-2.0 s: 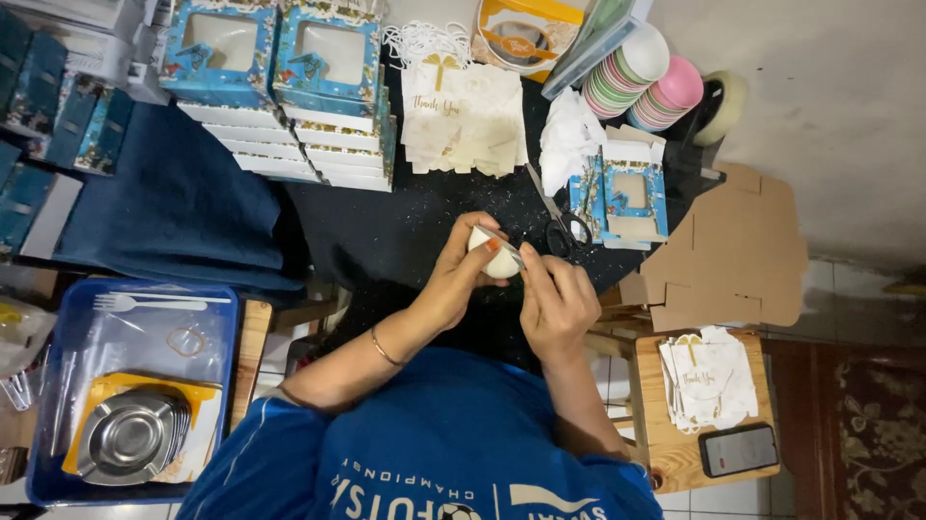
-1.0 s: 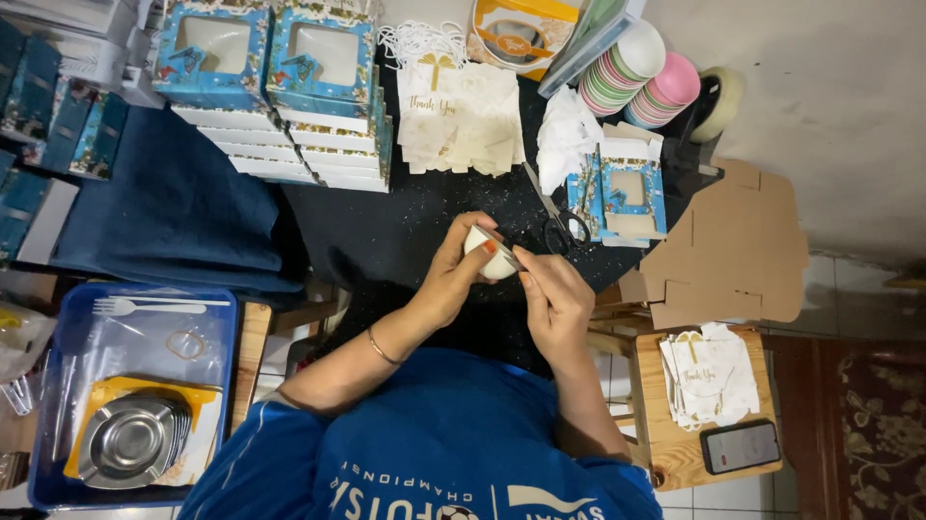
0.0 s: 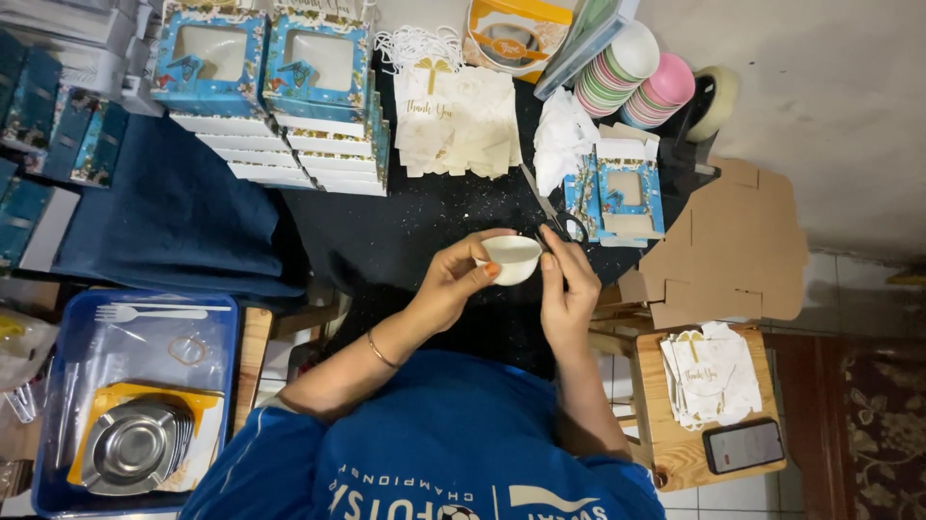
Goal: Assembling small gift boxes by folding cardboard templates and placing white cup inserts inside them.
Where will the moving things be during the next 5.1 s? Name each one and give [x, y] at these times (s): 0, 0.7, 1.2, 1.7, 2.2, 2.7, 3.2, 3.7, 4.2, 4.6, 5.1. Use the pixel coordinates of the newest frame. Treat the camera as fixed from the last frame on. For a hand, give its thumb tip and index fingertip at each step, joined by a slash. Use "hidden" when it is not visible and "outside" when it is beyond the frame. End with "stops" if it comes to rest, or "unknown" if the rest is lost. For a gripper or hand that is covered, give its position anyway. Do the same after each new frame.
small white cup: [511, 260] [494, 249] [488, 241] [484, 243] [483, 246] [485, 247] [489, 256] [491, 265] [489, 247] stops
small metal blade tool: [543, 240] [518, 232] [534, 239] [519, 251] [517, 255] [516, 246] [524, 230] [515, 234] [494, 247] stops
left hand: [501, 265]/[488, 274] [479, 245]/[472, 267] [498, 272]/[485, 269] [485, 268]/[475, 275] [485, 270]/[475, 275] [481, 263]/[471, 275] [475, 266]/[466, 278] [492, 263]/[501, 258] [485, 254]/[494, 246] [487, 256]/[497, 249] [493, 254]/[502, 247]
right hand: [553, 254]/[545, 228] [529, 246]/[523, 219] [545, 254]/[539, 227] [532, 263]/[524, 234] [528, 265]/[522, 234] [527, 260]/[522, 228] [529, 246]/[522, 212] [509, 249]/[513, 217] [506, 260]/[502, 234] stops

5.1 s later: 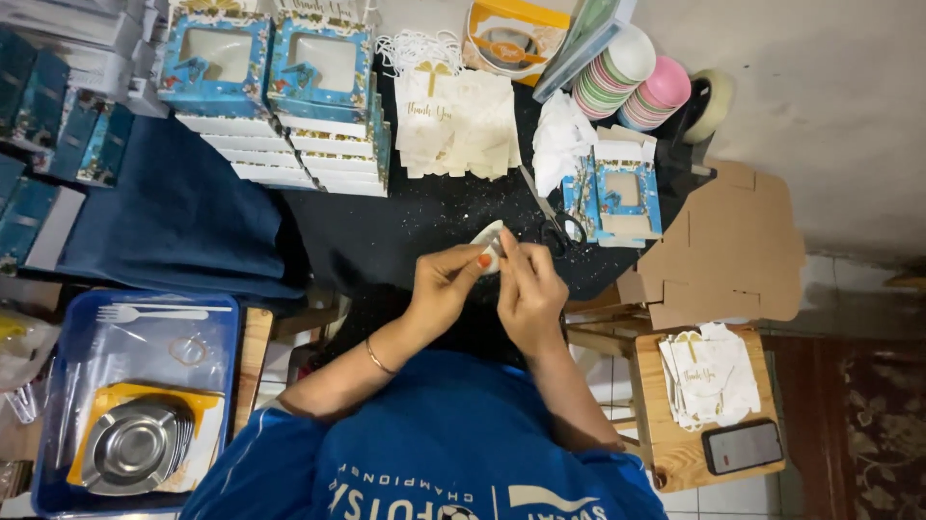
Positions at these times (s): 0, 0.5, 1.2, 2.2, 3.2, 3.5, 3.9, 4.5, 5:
small white cup: [489, 244] [491, 249] [498, 253] [501, 248] [491, 250] [492, 251] [505, 261] [490, 252] [488, 257]
small metal blade tool: [498, 246] [508, 239] [515, 236] [517, 237] [512, 242] [507, 240] [524, 232] [495, 258] [494, 254]
right hand: [509, 260]/[504, 235] [515, 255]/[510, 230] [525, 249]/[519, 222] [530, 251]/[523, 226] [520, 254]/[516, 232] [519, 252]/[510, 229] [535, 247]/[520, 226] [503, 273]/[501, 246] [505, 263]/[500, 239]

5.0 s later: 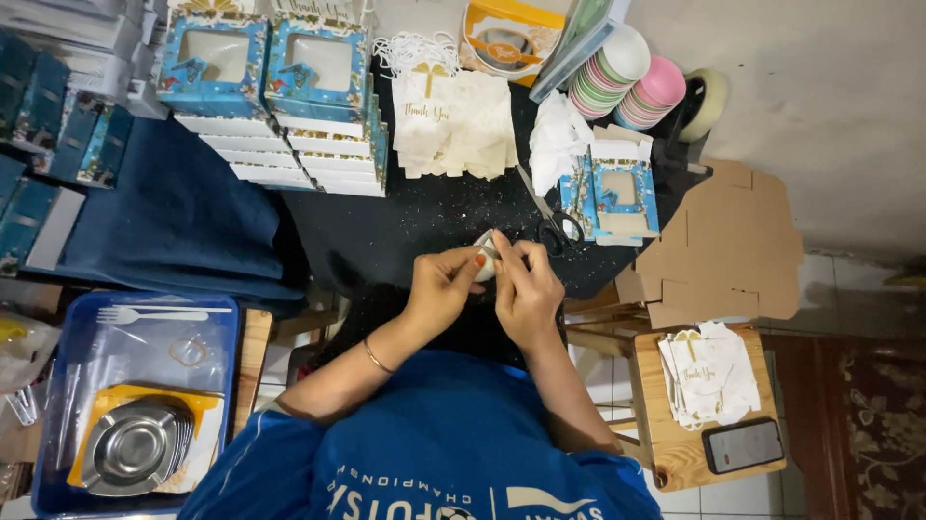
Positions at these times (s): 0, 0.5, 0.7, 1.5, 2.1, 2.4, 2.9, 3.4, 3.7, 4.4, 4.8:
small white cup: [485, 254] [484, 253] [481, 250] [501, 256] [486, 250] [485, 249] [488, 250] [502, 263] [491, 257] [492, 255] [486, 249]
small metal blade tool: [491, 251] [490, 252] [490, 252] [517, 230] [504, 237] [504, 235] [514, 231] [523, 227] [500, 247] [502, 251] [486, 254]
right hand: [501, 260]/[497, 237] [506, 258]/[500, 235] [499, 265]/[492, 243] [527, 245]/[514, 224] [511, 250]/[508, 223] [513, 249]/[507, 222] [516, 250]/[508, 225] [530, 240]/[529, 215] [513, 258]/[509, 233] [514, 266]/[510, 240] [497, 265]/[492, 241]

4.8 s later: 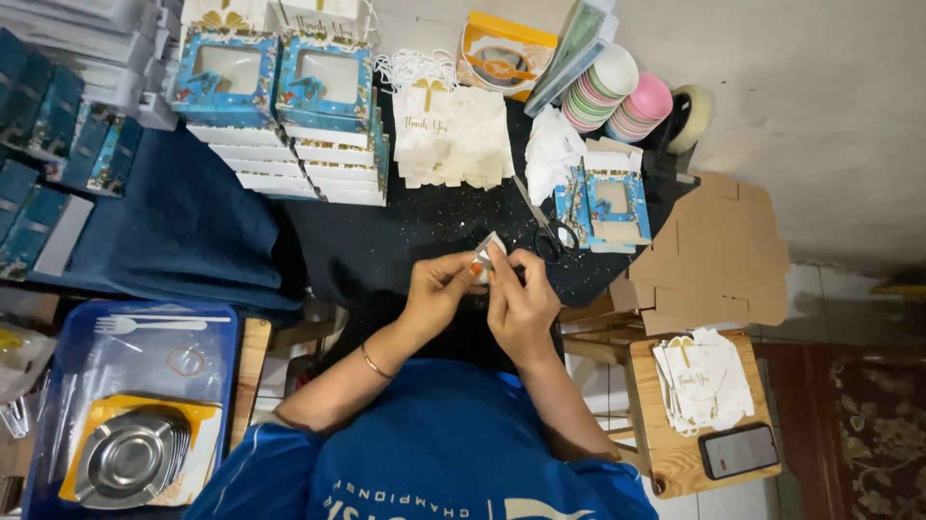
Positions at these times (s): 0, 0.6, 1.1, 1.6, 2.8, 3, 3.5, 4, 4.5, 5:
small white cup: [485, 256] [481, 257] [484, 256] [466, 241] [487, 256] [486, 255] [484, 252] [479, 252] [489, 258] [480, 257]
small metal blade tool: [486, 260] [486, 258] [494, 254] [514, 248] [495, 259] [490, 264] [489, 263] [485, 260] [507, 239] [489, 252]
right hand: [497, 270]/[491, 247] [500, 267]/[493, 246] [505, 264]/[499, 242] [514, 258]/[515, 244] [507, 268]/[503, 243] [499, 275]/[496, 251] [496, 271]/[492, 250] [492, 268]/[488, 243] [516, 245]/[504, 230] [498, 265]/[494, 242]

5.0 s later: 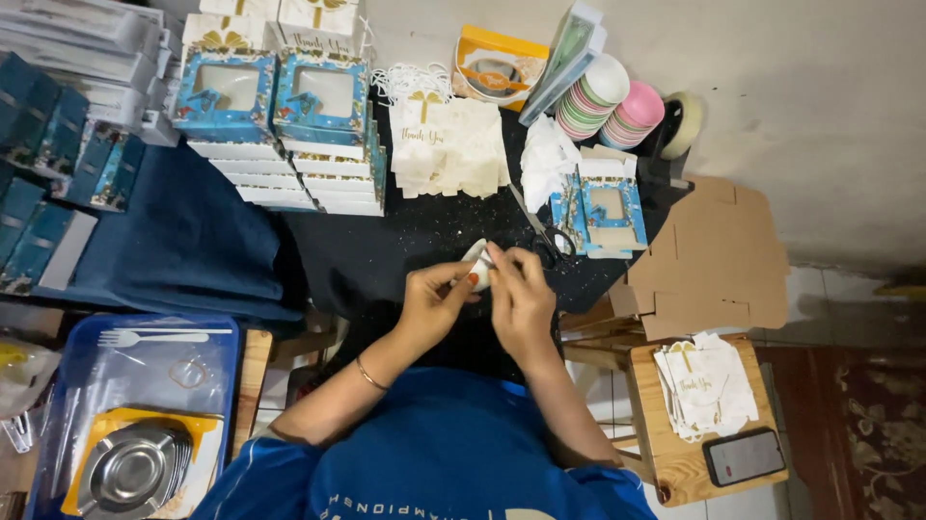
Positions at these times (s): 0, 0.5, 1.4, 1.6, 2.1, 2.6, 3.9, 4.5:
small metal blade tool: [485, 259] [489, 259] [486, 263] [502, 248] [500, 253] [483, 268] [502, 243] [483, 277]
right hand: [494, 272]/[490, 249] [498, 268]/[491, 246] [495, 271]/[488, 249] [512, 253]/[500, 238] [504, 267]/[499, 240] [489, 278]/[487, 254] [510, 255]/[504, 244] [494, 285]/[490, 263]

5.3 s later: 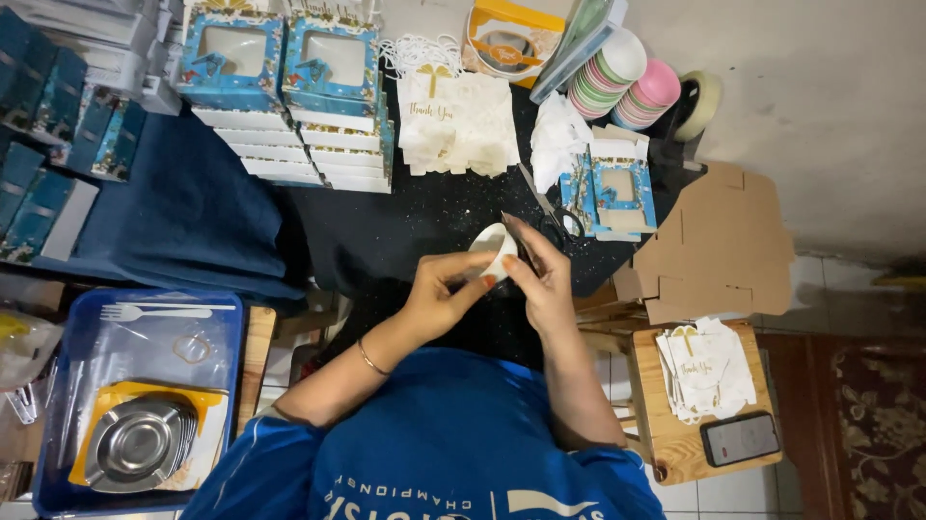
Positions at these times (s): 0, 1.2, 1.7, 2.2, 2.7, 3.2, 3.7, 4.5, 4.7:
small white cup: [493, 251] [475, 241] [477, 253] [482, 261] [484, 257] [496, 253] [483, 255] [485, 259] [486, 264]
small metal blade tool: [511, 231] [482, 247] [478, 244] [500, 230] [489, 248] [511, 237] [485, 253] [495, 251] [493, 255]
left hand: [496, 278]/[504, 253] [486, 256]/[497, 238] [480, 251]/[491, 242] [477, 259]/[487, 248] [487, 260]/[494, 247] [489, 271]/[495, 250] [482, 261]/[489, 247] stops
right hand: [502, 256]/[510, 219] [491, 256]/[487, 235] [487, 251]/[483, 234] [515, 241]/[507, 225] [499, 257]/[495, 237] [523, 248]/[511, 226] [496, 261]/[490, 241] [504, 261]/[498, 239] [507, 262]/[499, 243]

